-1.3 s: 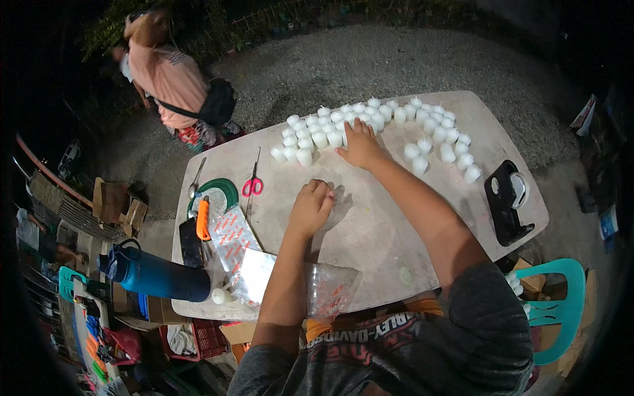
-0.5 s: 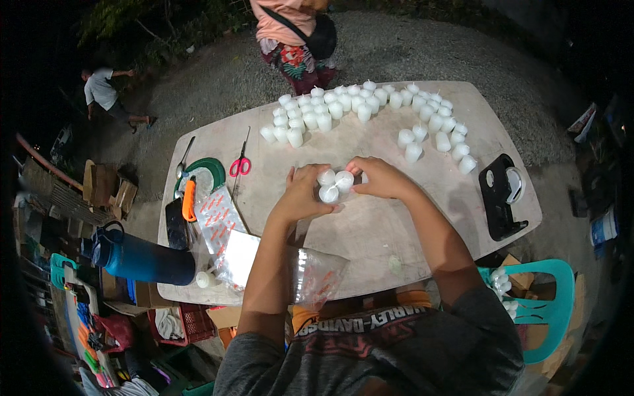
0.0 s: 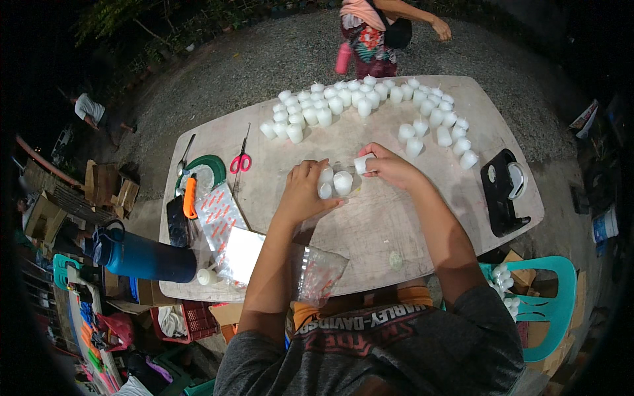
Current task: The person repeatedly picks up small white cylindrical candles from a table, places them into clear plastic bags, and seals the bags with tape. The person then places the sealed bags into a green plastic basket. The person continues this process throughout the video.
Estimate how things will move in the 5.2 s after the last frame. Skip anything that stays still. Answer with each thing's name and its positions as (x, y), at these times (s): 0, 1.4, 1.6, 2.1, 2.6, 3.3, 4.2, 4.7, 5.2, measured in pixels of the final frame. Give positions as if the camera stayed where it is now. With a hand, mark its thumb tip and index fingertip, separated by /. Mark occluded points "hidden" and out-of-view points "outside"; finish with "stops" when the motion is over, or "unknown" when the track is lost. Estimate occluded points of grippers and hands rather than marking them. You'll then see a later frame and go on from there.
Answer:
clear plastic bag of candles: (326, 184) (326, 187) (325, 186) (331, 189) (281, 192) (317, 181) (317, 184) (320, 186) (327, 184)
small white candle: (343, 182) (333, 190) (331, 189) (329, 194) hidden hidden hidden hidden hidden
small white candle: (365, 164) (344, 172) (348, 177) (335, 181) hidden hidden hidden hidden hidden
small white candle: hidden hidden hidden hidden (336, 105) (355, 147) (338, 178) (332, 188) (330, 191)
small white candle: hidden hidden hidden hidden hidden hidden (363, 183) (367, 162) (335, 174)
left hand: (338, 203)/(327, 160) (336, 205)/(323, 157) (335, 205)/(320, 158) (336, 208)/(334, 169) (334, 186)/(324, 171) (325, 201)/(312, 161) (329, 204)/(317, 163) (331, 205)/(318, 160) (330, 205)/(324, 163)
right hand: (361, 159)/(359, 158) (350, 181)/(350, 167) (355, 187)/(348, 168) (347, 182)/(344, 174) (325, 120)/(336, 97) (351, 161)/(354, 144) (348, 185)/(344, 171) (361, 149)/(353, 150) (345, 175)/(342, 172)

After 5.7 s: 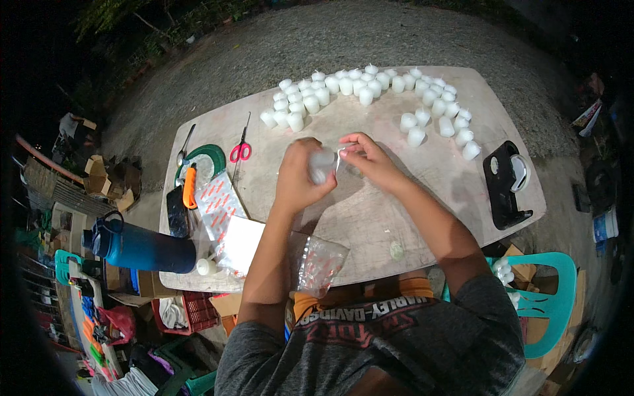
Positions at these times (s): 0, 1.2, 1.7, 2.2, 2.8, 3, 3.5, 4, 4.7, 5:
clear plastic bag of candles: (323, 165) (332, 172) (338, 180) (326, 140) (423, 199) (417, 221) (419, 251) (414, 249) (411, 241) (414, 238)
strip of clear tape: hidden hidden hidden hidden (513, 221) (528, 218) (440, 224) (429, 195) (414, 221) (421, 215)
left hand: (333, 179)/(319, 148) (341, 169)/(317, 138) (339, 167)/(326, 155) (322, 104)/(329, 106) (420, 165)/(418, 163) (425, 188)/(423, 186) (426, 225)/(425, 223) (407, 245)/(401, 242) (408, 217)/(404, 214) (409, 229)/(403, 224)
right hand: (344, 155)/(336, 145) (340, 154)/(338, 146) (341, 151)/(354, 153) (532, 184)/(538, 182) (516, 229)/(518, 223) (527, 229)/(526, 225) (447, 226)/(458, 212) (429, 197)/(441, 203) (418, 233)/(437, 216) (425, 215)/(431, 206)

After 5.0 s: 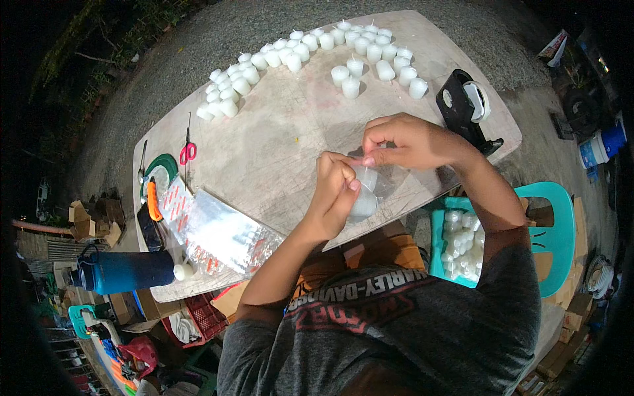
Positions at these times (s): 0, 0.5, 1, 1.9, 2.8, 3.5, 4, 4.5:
clear plastic bag of candles: (363, 194) (365, 198) (365, 188) (365, 193) (414, 173) (412, 208) (388, 222) (376, 238)
strip of clear tape: hidden hidden hidden hidden (493, 138) (437, 217) (403, 204) hidden
left hand: (355, 186)/(348, 182) (373, 210)/(355, 184) (378, 215)/(359, 151) (350, 175)/(354, 170) (403, 152)/(407, 153) (408, 186)/(408, 185) (381, 203)/(383, 199) (376, 249)/(374, 212)
right hand: (367, 168)/(374, 155) (349, 166)/(350, 166) (370, 178)/(386, 151) (369, 183)/(385, 176) (503, 125)/(507, 115) (445, 219)/(448, 212) (406, 204)/(412, 193) (365, 190)/(347, 195)

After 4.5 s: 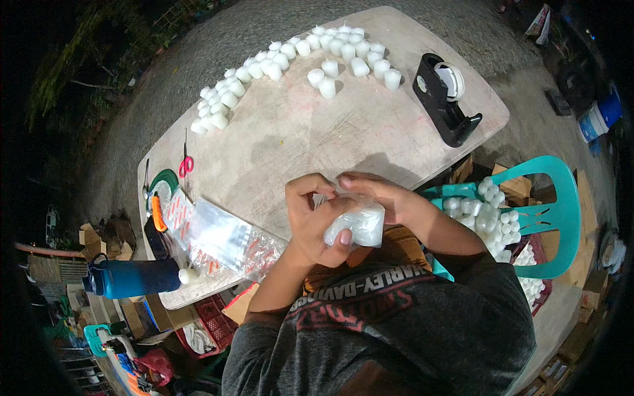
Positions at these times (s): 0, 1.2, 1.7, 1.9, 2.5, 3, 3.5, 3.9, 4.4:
clear plastic bag of candles: (357, 224) (343, 190) (348, 198) (344, 197) (348, 178) (359, 177) (369, 172) (374, 180) (375, 187)
strip of clear tape: hidden hidden hidden hidden hidden (466, 100) (453, 171) (371, 174) hidden
left hand: (352, 231)/(348, 197) (361, 211)/(337, 160) (360, 225)/(318, 149) (356, 218)/(344, 164) (351, 174)/(349, 157) (359, 173)/(359, 159) (364, 162)/(372, 150) (371, 167)/(372, 149) (389, 206)/(357, 147)
right hand: (342, 178)/(330, 187) (344, 192)/(350, 166) (352, 165)/(347, 168) (355, 184)/(350, 173) (483, 117)/(485, 105) (478, 102)/(472, 99) (452, 174)/(455, 172) (384, 181)/(384, 163) (383, 102)/(380, 80)

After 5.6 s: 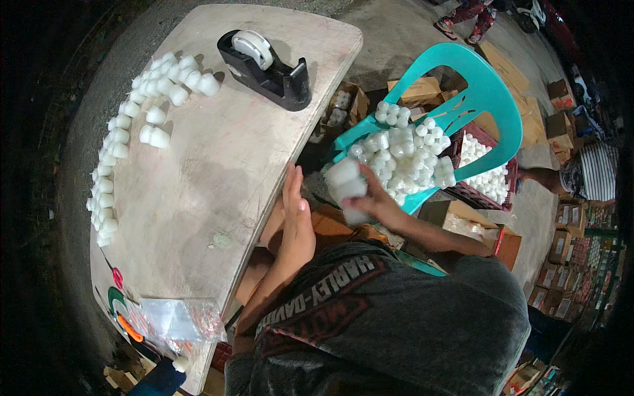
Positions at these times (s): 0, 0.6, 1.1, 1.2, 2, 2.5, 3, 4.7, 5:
clear plastic bag of candles: (348, 190) (370, 163) hidden hidden hidden hidden hidden hidden hidden
clear plastic bag: hidden hidden (169, 316) (168, 316) (192, 299) (193, 319) (157, 244) (144, 233) (149, 228)
left hand: (297, 199)/(305, 172) (206, 315)/(181, 306) (182, 311)/(176, 298) (176, 315)/(171, 301) (180, 304)/(171, 290) (169, 314)/(168, 291) (143, 241)/(124, 236) (142, 239)/(137, 236) (151, 232)/(139, 227)
right hand: (346, 204)/(356, 160) (366, 170)/(378, 142) (218, 315)/(207, 313) (212, 312)/(203, 308) (234, 299)/(229, 298) (214, 321)/(192, 316) (155, 228)/(161, 219) (150, 214)/(134, 194) (143, 215)/(140, 207)

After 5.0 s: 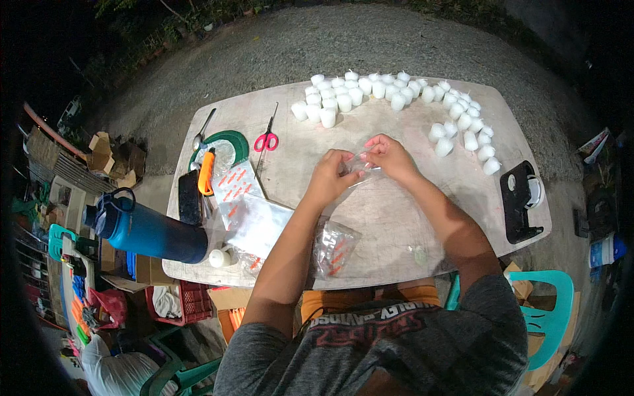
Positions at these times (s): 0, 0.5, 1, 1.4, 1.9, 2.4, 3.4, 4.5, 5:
clear plastic bag: (357, 166) (355, 160) (358, 161) (360, 159) (361, 167) (351, 167) (352, 173) (318, 172) (310, 185)
small white candle: hidden hidden (350, 103) (390, 148) (377, 161) (369, 159) (355, 175) hidden hidden
small white candle: hidden hidden hidden (404, 155) (390, 163) (382, 166) (366, 164) hidden hidden
left hand: (359, 173)/(352, 155) (358, 165)/(357, 158) (356, 168)/(356, 162) (356, 164)/(357, 156) (366, 174)/(372, 156) (356, 170)/(353, 152) (360, 176)/(355, 154) (362, 175)/(367, 158) (353, 171)/(353, 162)
right hand: (365, 156)/(366, 147) (344, 105)/(342, 85) (354, 122)/(351, 110) (385, 158)/(391, 141) (377, 173)/(386, 155) (368, 171)/(377, 152) (367, 174)/(370, 155) (365, 130)/(357, 121) (319, 105)/(323, 93)

